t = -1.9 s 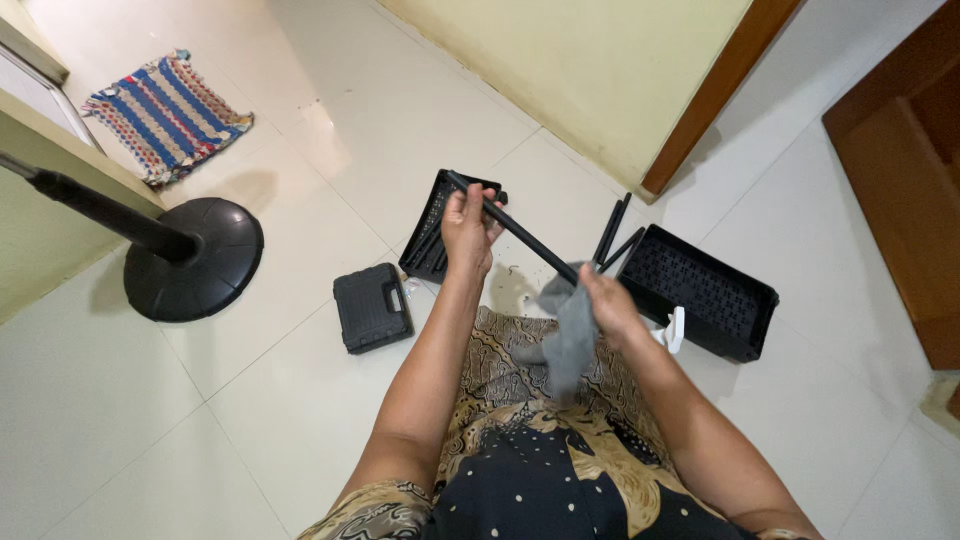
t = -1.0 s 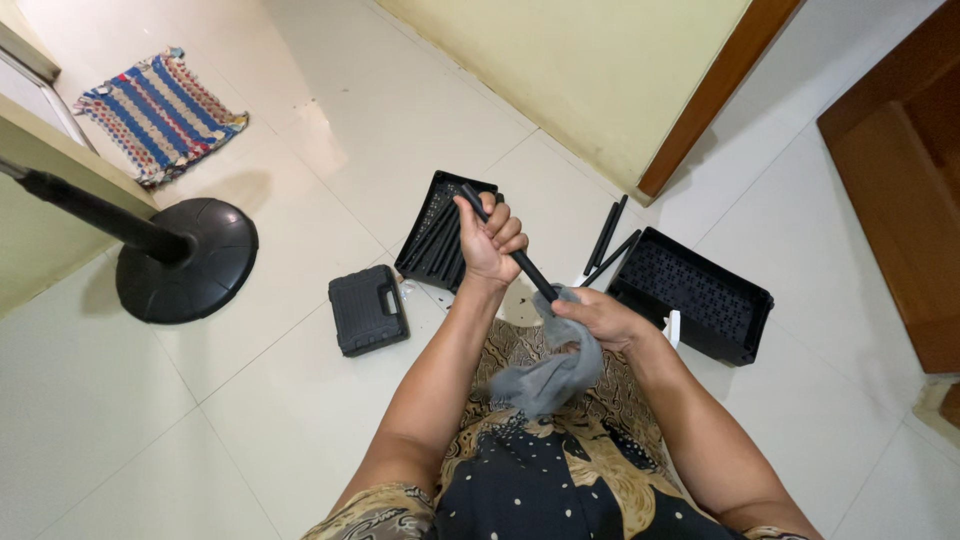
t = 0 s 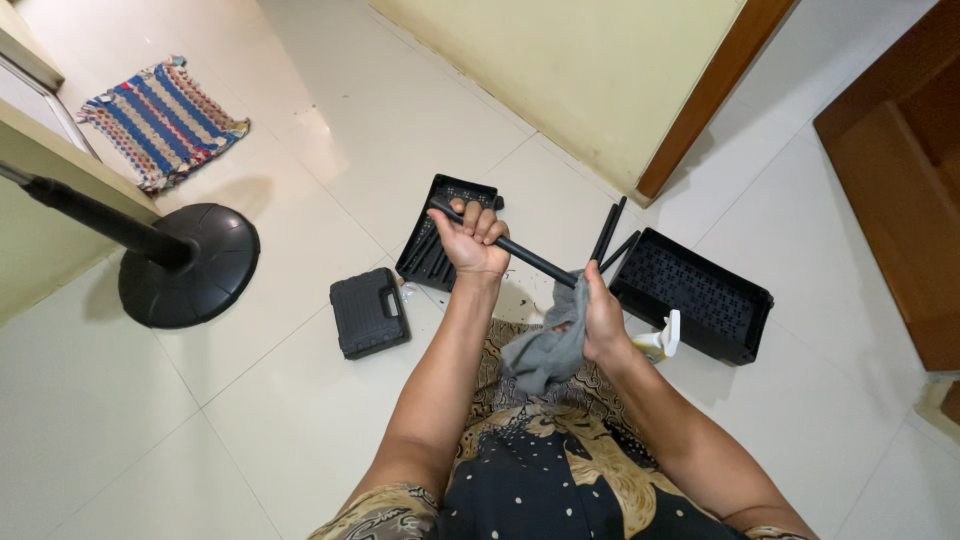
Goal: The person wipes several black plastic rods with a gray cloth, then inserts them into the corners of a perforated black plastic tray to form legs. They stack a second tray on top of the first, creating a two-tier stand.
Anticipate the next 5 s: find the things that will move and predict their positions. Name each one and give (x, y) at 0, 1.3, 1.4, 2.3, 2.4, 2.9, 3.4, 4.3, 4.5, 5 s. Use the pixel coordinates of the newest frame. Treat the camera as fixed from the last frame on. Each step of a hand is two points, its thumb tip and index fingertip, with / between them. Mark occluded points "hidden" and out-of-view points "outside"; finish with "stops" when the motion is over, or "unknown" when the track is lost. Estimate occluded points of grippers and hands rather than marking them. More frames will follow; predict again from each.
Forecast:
gray cloth: (549, 345) (548, 353) (561, 337) (563, 320) (569, 317) (579, 286) (555, 304) (577, 230) (550, 249) (565, 262)
black plastic rod: (509, 246) (508, 242) (508, 241) (542, 272) (529, 269) (566, 268) (551, 233) (580, 238) (568, 226) (578, 241)
left hand: (424, 210)/(460, 212) (497, 229)/(529, 231) (499, 236)/(528, 244) (543, 279)/(536, 282) (533, 275)/(531, 278) (553, 290)/(549, 282) (547, 282)/(546, 276) (556, 287)/(563, 308) (549, 272)/(548, 282) (558, 284)/(564, 312)
right hand: (596, 271)/(564, 279) (545, 295)/(544, 310) (574, 271)/(579, 304) (611, 235)/(594, 221) (625, 231)/(610, 213) (612, 217)/(603, 212) (559, 247)/(558, 223) (602, 217)/(600, 201) (563, 241)/(559, 231) (586, 241)/(564, 241)

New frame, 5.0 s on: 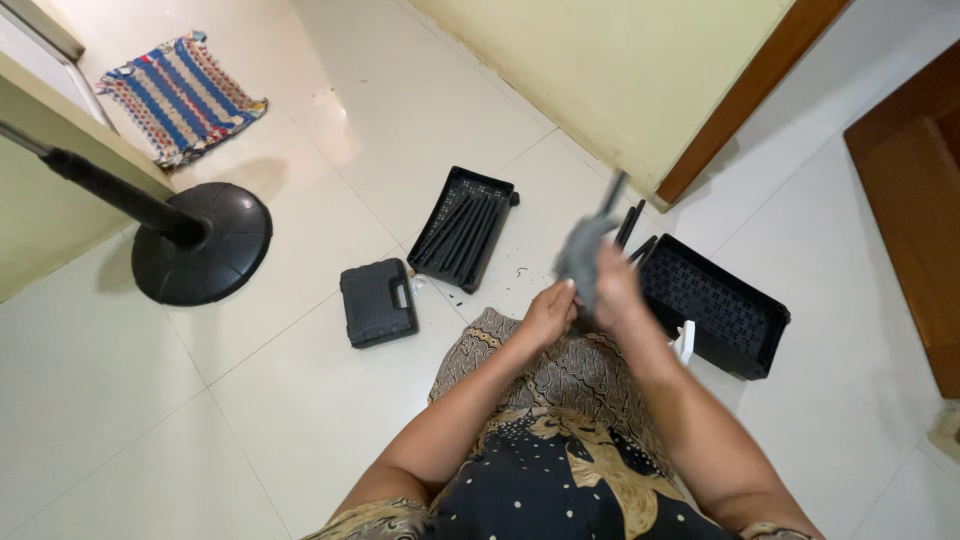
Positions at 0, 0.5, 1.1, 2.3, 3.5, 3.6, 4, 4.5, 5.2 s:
gray cloth: (582, 261) (531, 321) (528, 333) (595, 330) (629, 290) (633, 278) (598, 262) (610, 245) (607, 261)
black plastic rod: (595, 240) (535, 293) (482, 259) (477, 229) (477, 229) (477, 229) hidden hidden hidden
black plastic rod: (641, 251) (641, 251) (641, 251) (641, 251) (618, 240) (626, 247) (636, 237) (595, 265) (594, 270)
left hand: (573, 283)/(576, 311) (519, 254)/(539, 265) (489, 267)/(508, 267) (573, 286)/(584, 285) (578, 304)/(592, 283) (579, 310)/(595, 287) (588, 290)/(584, 280) (562, 287)/(575, 301) (575, 311)/(564, 307)
right hand: (605, 241)/(582, 240) (537, 294)/(531, 306) (539, 305)/(536, 317) (643, 287)/(637, 292) (685, 265)/(660, 256) (678, 257)/(649, 248) (613, 253)/(600, 249) (658, 207)/(633, 211) (657, 199)/(638, 205)

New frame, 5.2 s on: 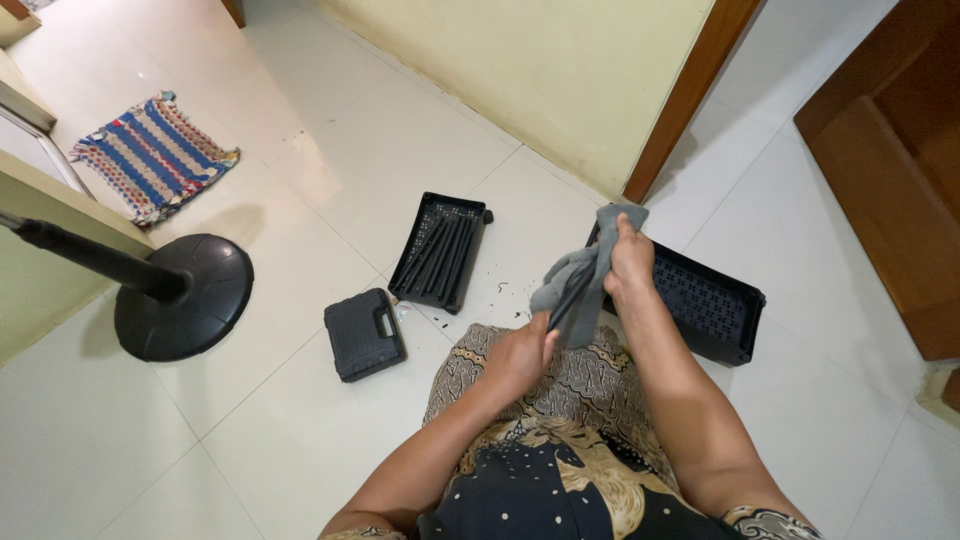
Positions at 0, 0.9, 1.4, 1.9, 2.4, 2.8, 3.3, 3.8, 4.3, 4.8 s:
gray cloth: (585, 278) (585, 265) (572, 267) (597, 267) (563, 311) (544, 332) (566, 337) (536, 337) (535, 346) (536, 347)
black plastic rod: (573, 288) (567, 283) (581, 264) (579, 273) (586, 236) (534, 249) (472, 234) (496, 235) (508, 237) (486, 242)
left hand: (558, 331)/(547, 328) (545, 320)/(537, 303) (540, 309)/(555, 325) (556, 321)/(554, 317) (548, 272)/(540, 272) (515, 201)/(533, 201) (426, 178)/(439, 171) (471, 184)/(474, 190) (478, 194)/(501, 184) (438, 185)/(460, 172)
right hand: (624, 212)/(607, 220) (613, 213)/(600, 211) (614, 221)/(600, 220) (642, 203)/(611, 212) (577, 242)/(566, 243) (532, 270)/(527, 290) (593, 261)/(572, 275) (524, 299)/(530, 309) (529, 301)/(523, 316) (586, 275)/(555, 273)

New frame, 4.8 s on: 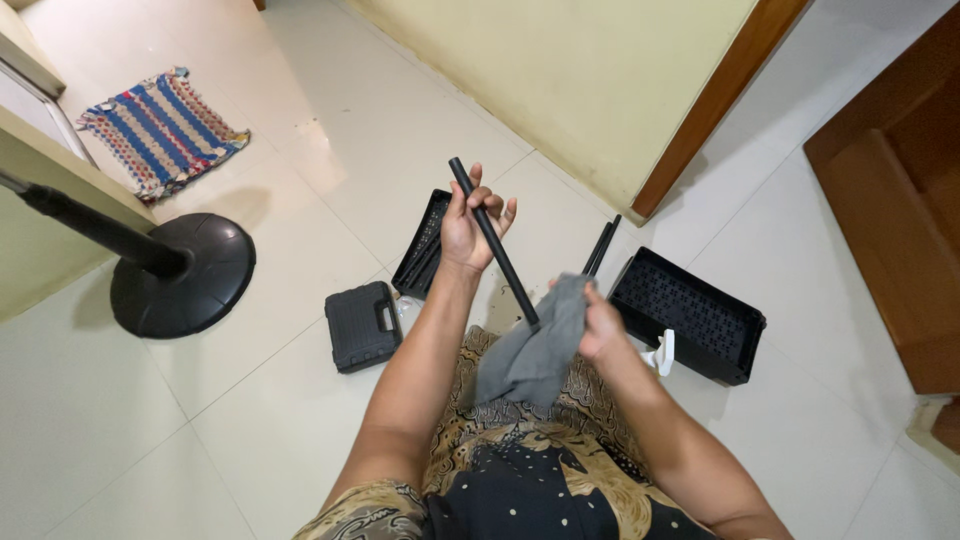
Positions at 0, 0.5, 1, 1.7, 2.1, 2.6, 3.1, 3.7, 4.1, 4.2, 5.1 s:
gray cloth: (537, 351) (543, 330) (569, 310) (572, 280) (580, 298) (572, 293) (573, 302) (569, 318) (576, 339) (577, 343) (568, 352)
black plastic rod: (495, 243) (561, 244) (601, 240) (587, 253) (573, 290) (573, 278) (570, 309) (512, 292) (440, 277) (439, 280) (432, 271)
black plastic rod: (595, 251) (595, 251) (595, 251) (595, 251) (595, 251) (595, 251) (595, 251) (595, 251) (595, 251) (595, 251) (593, 227)
left hand: (452, 183)/(476, 172) (522, 219)/(524, 204) (574, 298)/(558, 281) (543, 291)/(552, 312) (546, 339)/(528, 335) (534, 304)/(541, 325) (549, 348)/(530, 346) (460, 330)/(461, 334) (428, 308)/(427, 309) (427, 306)/(426, 306) (476, 299)/(458, 277)
right hand: (592, 283)/(560, 279) (551, 273)/(543, 284) (588, 245)/(566, 264) (580, 252)/(557, 273) (628, 221)/(611, 235) (601, 247)/(577, 265) (627, 241)/(612, 253) (615, 267)/(605, 272) (608, 295)/(598, 295) (606, 299)/(596, 298) (574, 292)/(581, 304)

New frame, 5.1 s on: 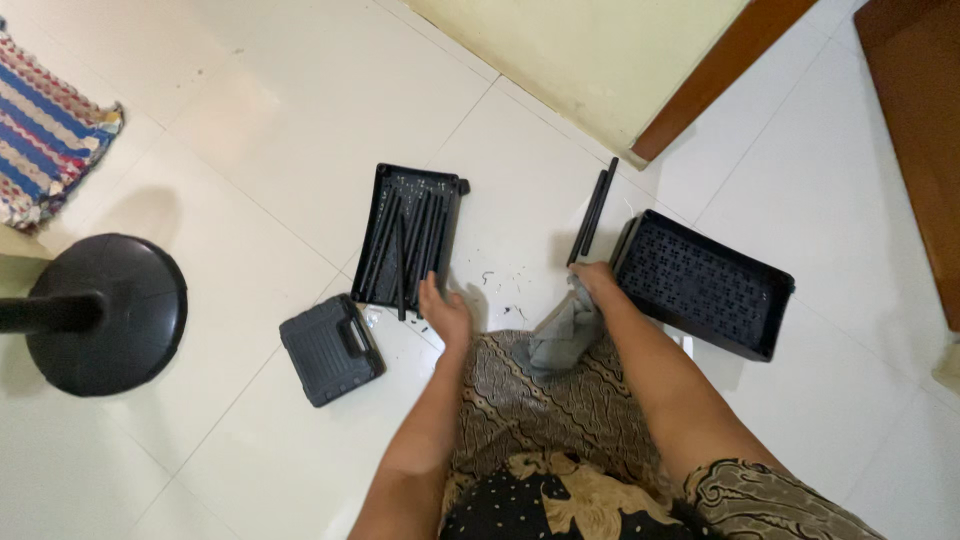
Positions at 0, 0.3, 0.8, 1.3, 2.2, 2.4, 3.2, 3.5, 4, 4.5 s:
gray cloth: (564, 333) (546, 329) (539, 314) (547, 326) (549, 304) (564, 317) (586, 293) (585, 292) (575, 285) (569, 281)
black plastic rod: (586, 218) (585, 205) (570, 196) (508, 225) (561, 361) (561, 405) (576, 388) (562, 404) (552, 347) (560, 322)
left hand: (453, 294)/(429, 272) (491, 286)/(475, 257) (504, 273)/(506, 261) (501, 261)/(509, 254) (549, 346)/(554, 339) (531, 363)/(557, 375) (541, 380)/(557, 387) (534, 370)/(557, 396) (527, 349)/(524, 327) (533, 341)/(528, 318)
right hand: (567, 264)/(575, 274) (559, 250)/(573, 260) (546, 247)/(564, 250) (563, 259)/(565, 259) (610, 215)/(581, 235) (634, 235)/(597, 267) (652, 202)/(617, 217) (623, 231)/(589, 245) (667, 219)/(641, 198) (588, 248)/(549, 234)

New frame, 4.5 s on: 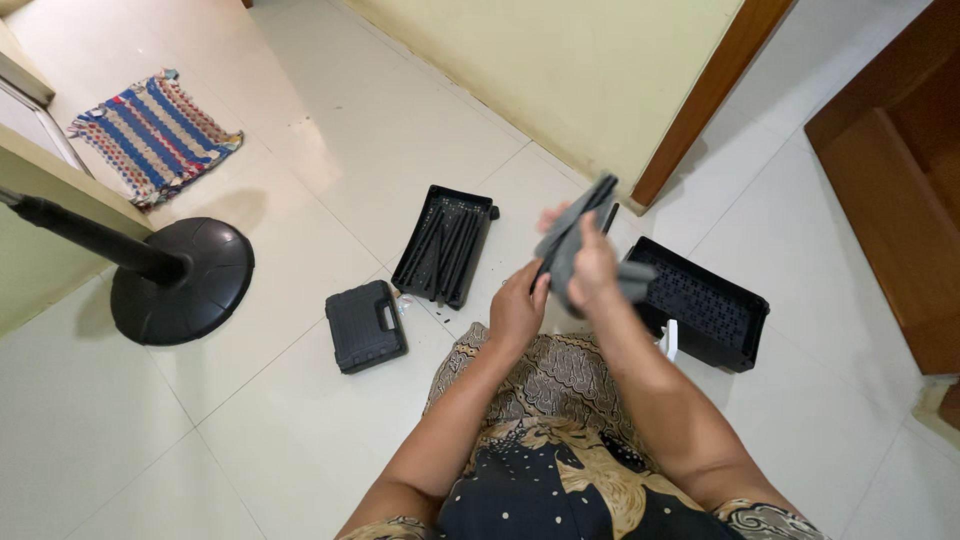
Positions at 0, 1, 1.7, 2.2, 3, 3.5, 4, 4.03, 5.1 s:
gray cloth: (578, 247) (532, 317) (540, 277) (520, 314) (530, 346) (535, 274) (538, 327) (544, 334) (539, 301)
black plastic rod: (570, 233) (521, 250) (510, 243) (495, 240) (464, 234) (505, 246) (500, 250) (511, 259) (494, 236)
left hand: (547, 277)/(544, 261) (506, 198)/(525, 203) (482, 181)/(490, 183) (436, 194)/(451, 199) (365, 190)/(405, 196) (446, 202)/(483, 213) (426, 208)/(467, 218) (435, 209)/(475, 221) (480, 225)/(504, 214)
right hand: (593, 217)/(563, 210) (514, 259)/(515, 279) (534, 230)/(535, 243) (535, 271)/(533, 250) (520, 300)/(524, 310) (529, 224)/(516, 226) (525, 290)/(530, 271) (522, 288)/(529, 271) (542, 241)/(553, 226)

